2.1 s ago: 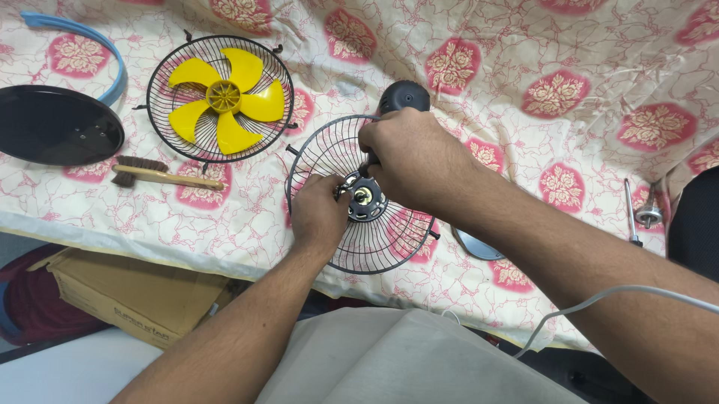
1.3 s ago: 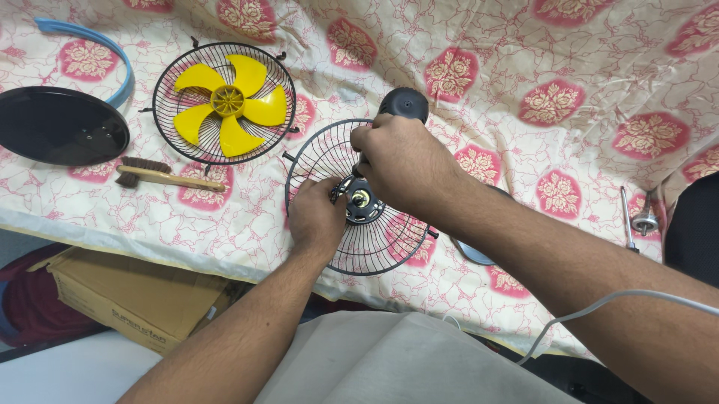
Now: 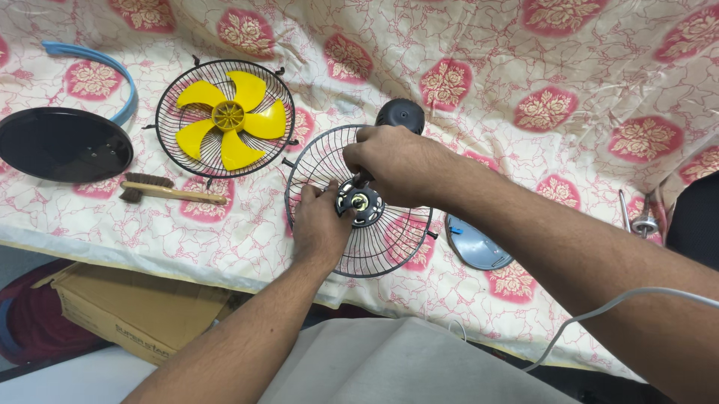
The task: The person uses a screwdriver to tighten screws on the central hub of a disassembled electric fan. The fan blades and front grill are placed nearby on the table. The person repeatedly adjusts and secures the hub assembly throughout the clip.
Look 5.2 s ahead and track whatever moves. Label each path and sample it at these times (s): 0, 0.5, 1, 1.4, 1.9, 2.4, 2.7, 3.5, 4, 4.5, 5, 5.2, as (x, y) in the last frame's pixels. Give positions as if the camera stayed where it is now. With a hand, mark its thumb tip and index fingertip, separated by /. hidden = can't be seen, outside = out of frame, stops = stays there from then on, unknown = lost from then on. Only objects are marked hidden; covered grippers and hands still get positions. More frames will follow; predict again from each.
small black-handled screwdriver: (361, 178) (362, 173) (355, 167) (359, 159) (362, 166) (365, 173) (367, 172) (360, 177) (362, 176) (364, 176) (386, 179) (439, 151)
left hand: (351, 214)/(332, 180) (352, 211)/(332, 181) (355, 214)/(333, 186) (357, 214)/(328, 193) (363, 243)/(344, 170) (342, 246)/(355, 179) (354, 243)/(351, 173) (345, 244)/(350, 183) (348, 244)/(349, 183) (348, 245)/(355, 177) (346, 243)/(352, 173) (350, 239)/(355, 170)
right hand: (369, 181)/(356, 169) (375, 177)/(368, 159) (372, 170)/(359, 150) (361, 177)/(367, 156) (368, 169)/(367, 154) (374, 175)/(372, 158) (384, 175)/(374, 159) (365, 174)/(380, 161) (350, 175)/(371, 169) (361, 157)/(387, 159) (384, 163)/(411, 168) (470, 144)/(460, 160)

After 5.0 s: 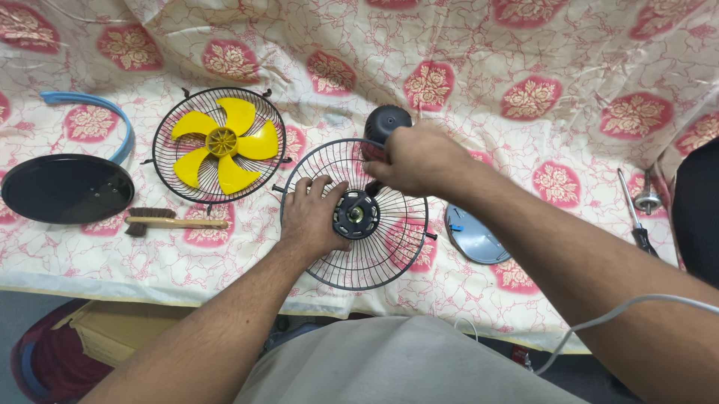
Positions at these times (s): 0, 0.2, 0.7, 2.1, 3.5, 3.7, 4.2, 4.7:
small black-handled screwdriver: (373, 186) (422, 152) (524, 206) (494, 231) (492, 217) (483, 221) (427, 228) (435, 247)
small metal screw: hidden hidden hidden hidden (419, 177) (404, 189) (368, 176) (384, 225)
left hand: (345, 254)/(344, 184) (348, 250)/(345, 181) (425, 221)/(414, 205) (461, 231)/(458, 218) (415, 179)/(418, 174) (401, 186)/(405, 183) (362, 175)/(370, 174) (381, 222)/(390, 225)
right hand: (368, 172)/(397, 173) (451, 142)/(445, 158) (497, 229)/(511, 229) (478, 205)/(481, 210) (509, 232)/(493, 223) (496, 235)/(489, 221) (444, 235)/(428, 239) (453, 274)/(453, 255)

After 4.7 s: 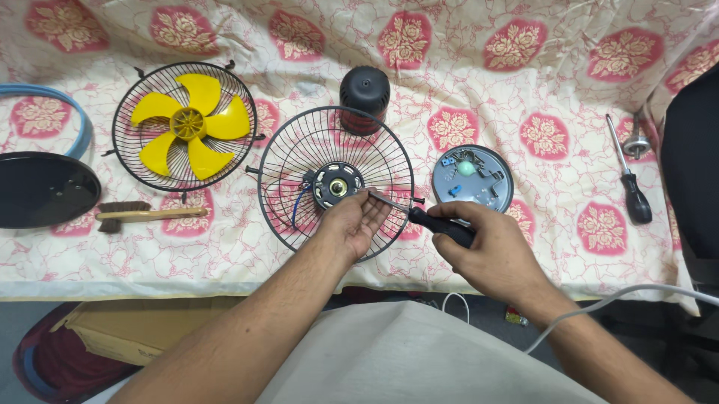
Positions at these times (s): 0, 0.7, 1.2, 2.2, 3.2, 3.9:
small black-handled screwdriver: (416, 214) (407, 213) (399, 206) (378, 178) (368, 177) (364, 174)
right hand: (435, 241)/(436, 221) (423, 228)/(421, 210) (417, 219)/(413, 201) (393, 182)/(398, 166) (377, 182)/(374, 158) (368, 185)/(368, 140)

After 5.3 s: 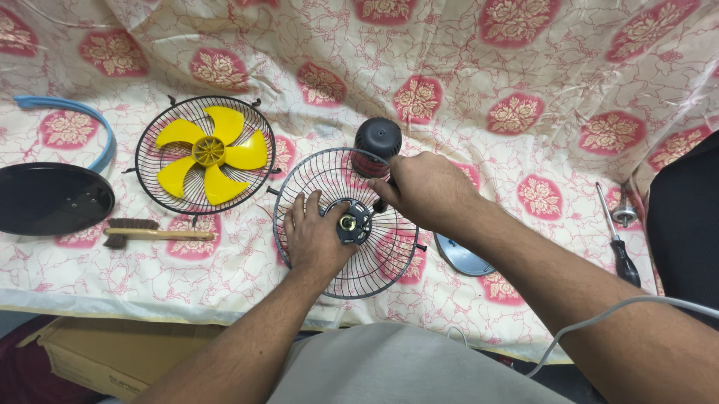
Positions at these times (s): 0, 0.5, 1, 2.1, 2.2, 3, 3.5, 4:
right hand: (380, 191)/(396, 183) (390, 192)/(401, 179) (393, 194)/(408, 168) (374, 194)/(391, 180) (376, 189)/(390, 169) (373, 203)/(393, 192) (382, 203)/(388, 182) (395, 204)/(417, 179)

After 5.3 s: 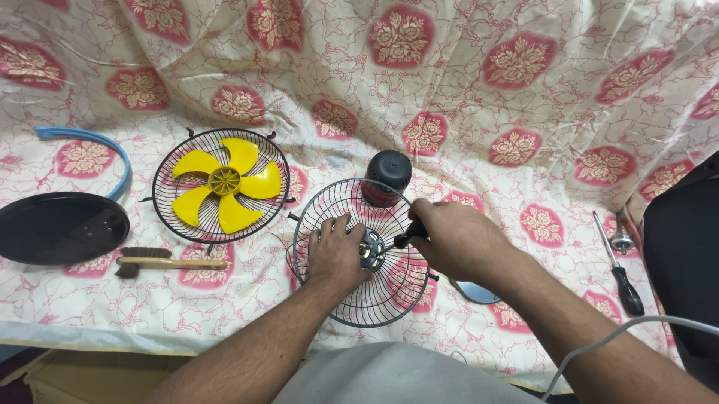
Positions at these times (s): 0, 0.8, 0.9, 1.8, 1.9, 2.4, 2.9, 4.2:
right hand: (404, 240)/(416, 220) (404, 238)/(412, 214) (404, 235)/(423, 220) (407, 227)/(428, 226) (411, 228)/(432, 223) (408, 245)/(423, 218) (420, 250)/(438, 244) (414, 250)/(426, 232)

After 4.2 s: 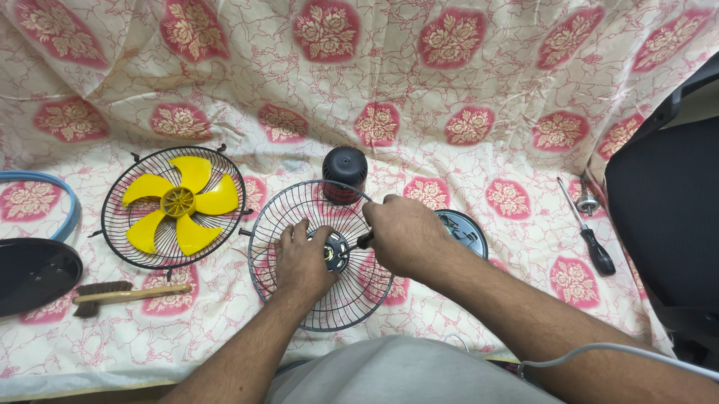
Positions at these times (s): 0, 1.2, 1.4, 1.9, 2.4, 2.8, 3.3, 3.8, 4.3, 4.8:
right hand: (371, 245)/(381, 225) (357, 232)/(369, 216) (371, 242)/(365, 220) (373, 240)/(381, 226) (367, 227)/(381, 217) (381, 226)/(375, 202) (373, 240)/(383, 211) (372, 233)/(382, 207) (379, 229)/(387, 209) (373, 233)/(369, 207)

